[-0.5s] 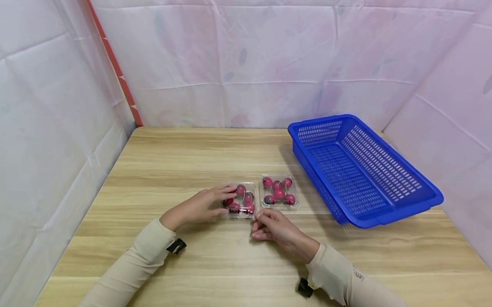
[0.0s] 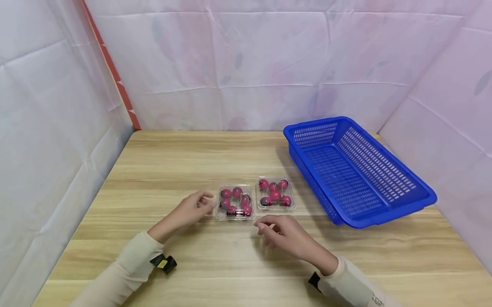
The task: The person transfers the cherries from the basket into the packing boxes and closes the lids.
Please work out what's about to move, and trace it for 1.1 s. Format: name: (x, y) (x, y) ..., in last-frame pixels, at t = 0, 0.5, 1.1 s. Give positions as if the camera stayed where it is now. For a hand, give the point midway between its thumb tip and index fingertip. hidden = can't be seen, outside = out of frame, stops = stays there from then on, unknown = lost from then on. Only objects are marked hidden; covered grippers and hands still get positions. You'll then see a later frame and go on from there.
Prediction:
left hand: (222, 203) (224, 222) (226, 221)
right hand: (263, 228) (252, 225) (250, 227)

